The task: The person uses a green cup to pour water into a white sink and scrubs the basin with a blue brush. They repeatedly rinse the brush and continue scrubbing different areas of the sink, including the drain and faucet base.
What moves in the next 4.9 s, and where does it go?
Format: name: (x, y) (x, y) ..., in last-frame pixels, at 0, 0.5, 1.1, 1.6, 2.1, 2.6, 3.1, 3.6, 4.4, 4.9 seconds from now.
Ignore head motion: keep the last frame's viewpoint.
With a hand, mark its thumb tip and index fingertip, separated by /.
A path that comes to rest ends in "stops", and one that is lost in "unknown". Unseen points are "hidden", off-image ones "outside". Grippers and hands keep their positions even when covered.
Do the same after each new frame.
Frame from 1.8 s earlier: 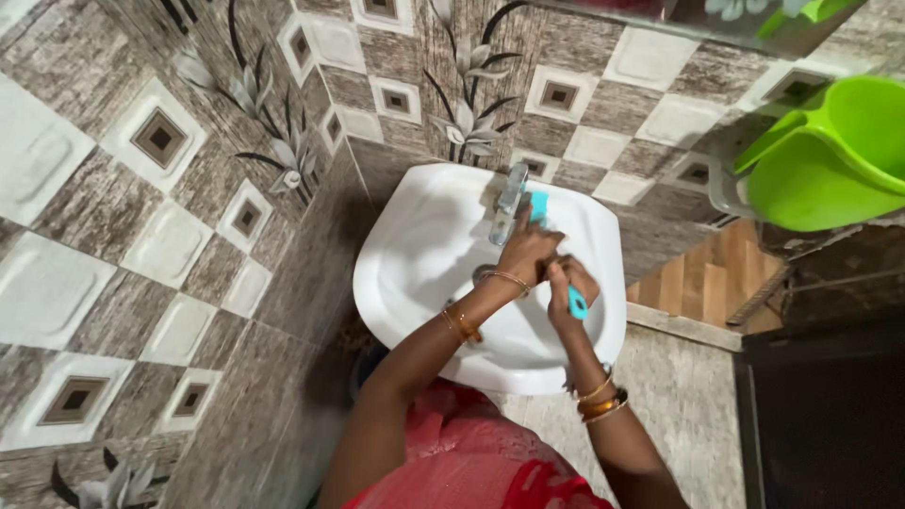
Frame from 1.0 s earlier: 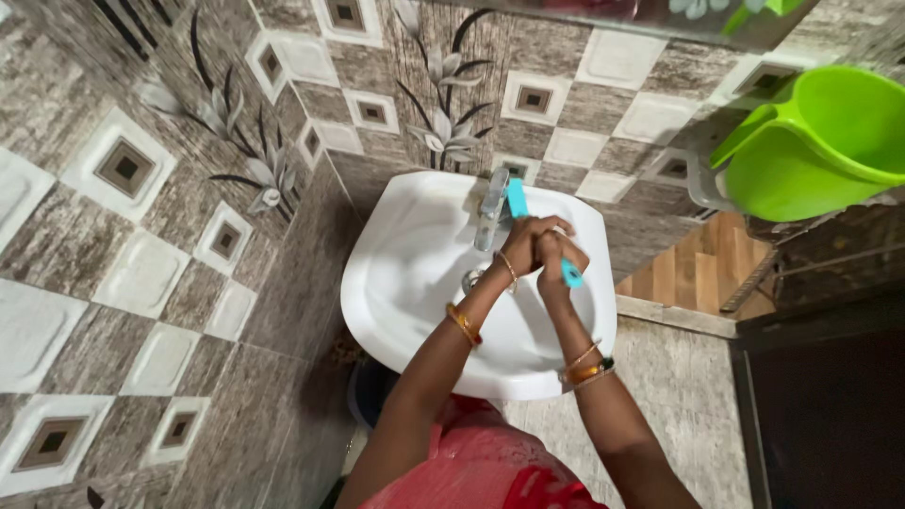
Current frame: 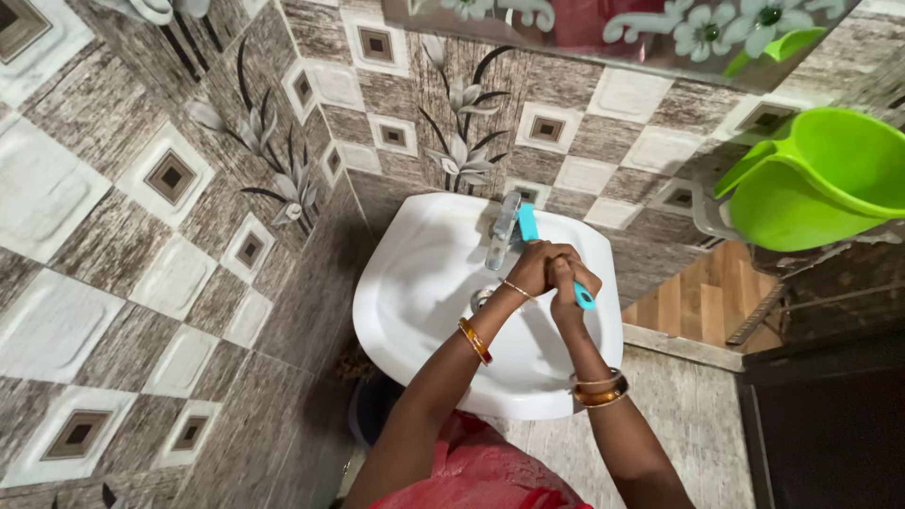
blue scrub brush: (554, 257) (552, 256) (551, 271) (552, 274) (551, 272) (551, 271) (551, 267) (561, 265) (583, 304) (554, 282)
left hand: (569, 273)/(573, 267) (567, 271)/(570, 266) (563, 281)/(567, 279) (563, 288)/(565, 287) (564, 290)/(562, 290) (563, 289)/(563, 288) (567, 285)/(565, 285) (577, 283)/(575, 282) (597, 319)/(600, 319) (566, 299)/(564, 298)
right hand: (561, 263)/(557, 284) (559, 263)/(556, 283) (558, 279)/(553, 294) (557, 284)/(551, 298) (554, 285)/(549, 296) (553, 283)/(551, 297) (555, 279)/(553, 292) (561, 274)/(562, 291) (580, 312)/(576, 317) (554, 296)/(548, 300)

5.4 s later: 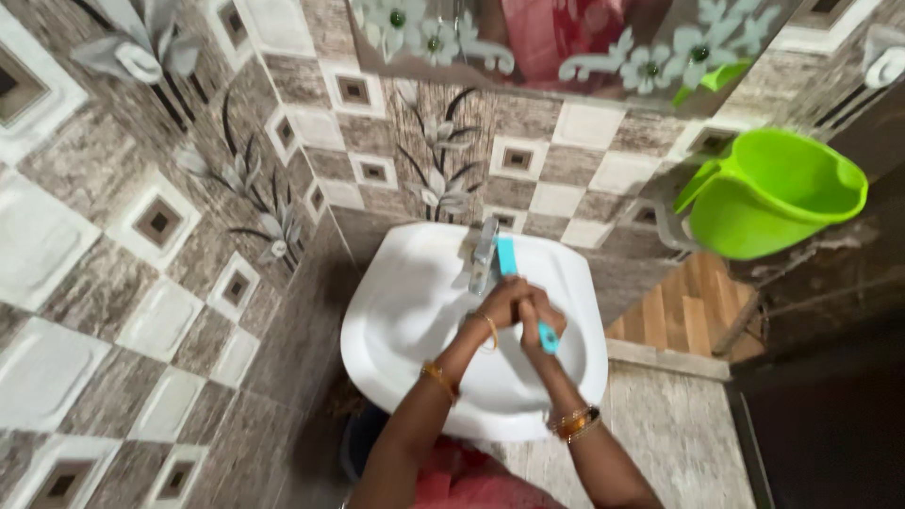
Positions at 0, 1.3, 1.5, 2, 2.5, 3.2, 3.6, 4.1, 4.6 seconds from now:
blue scrub brush: (525, 294) (494, 269) (491, 279) (502, 283) (514, 243) (507, 262) (504, 260) (505, 261) (498, 269)
left hand: (537, 307)/(538, 306) (444, 278)/(430, 243) (452, 280)/(442, 238) (461, 272)/(444, 226) (461, 269)/(445, 223) (458, 274)/(443, 228) (457, 272)/(443, 225) (454, 274)/(441, 228) (440, 272)/(443, 227)
right hand: (526, 301)/(524, 311) (491, 271)/(489, 286) (484, 284)/(485, 302) (512, 276)/(500, 289) (516, 237)/(509, 258) (515, 258)/(504, 275) (512, 254)/(504, 274) (516, 259)/(504, 275) (502, 266)/(494, 280)

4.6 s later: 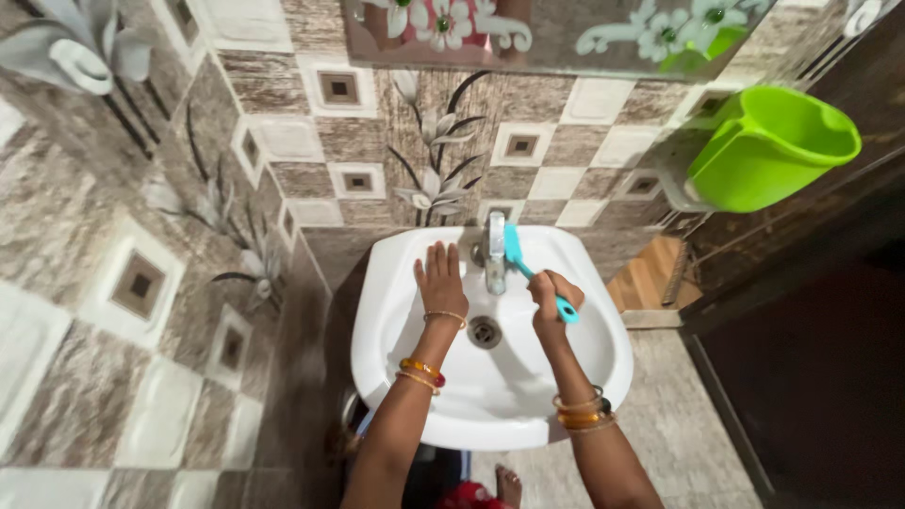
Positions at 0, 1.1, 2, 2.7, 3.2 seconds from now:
blue scrub brush: (537, 277) (454, 287) (433, 289) (455, 283) (420, 294)
left hand: (451, 289)/(449, 242) (395, 330)/(389, 276) (399, 329)/(392, 276) (395, 322)/(387, 271) (398, 307)/(385, 272)
right hand: (545, 274)/(533, 289) (424, 301)/(443, 321) (418, 295)/(425, 308) (435, 282)/(443, 305) (387, 306)/(399, 320)

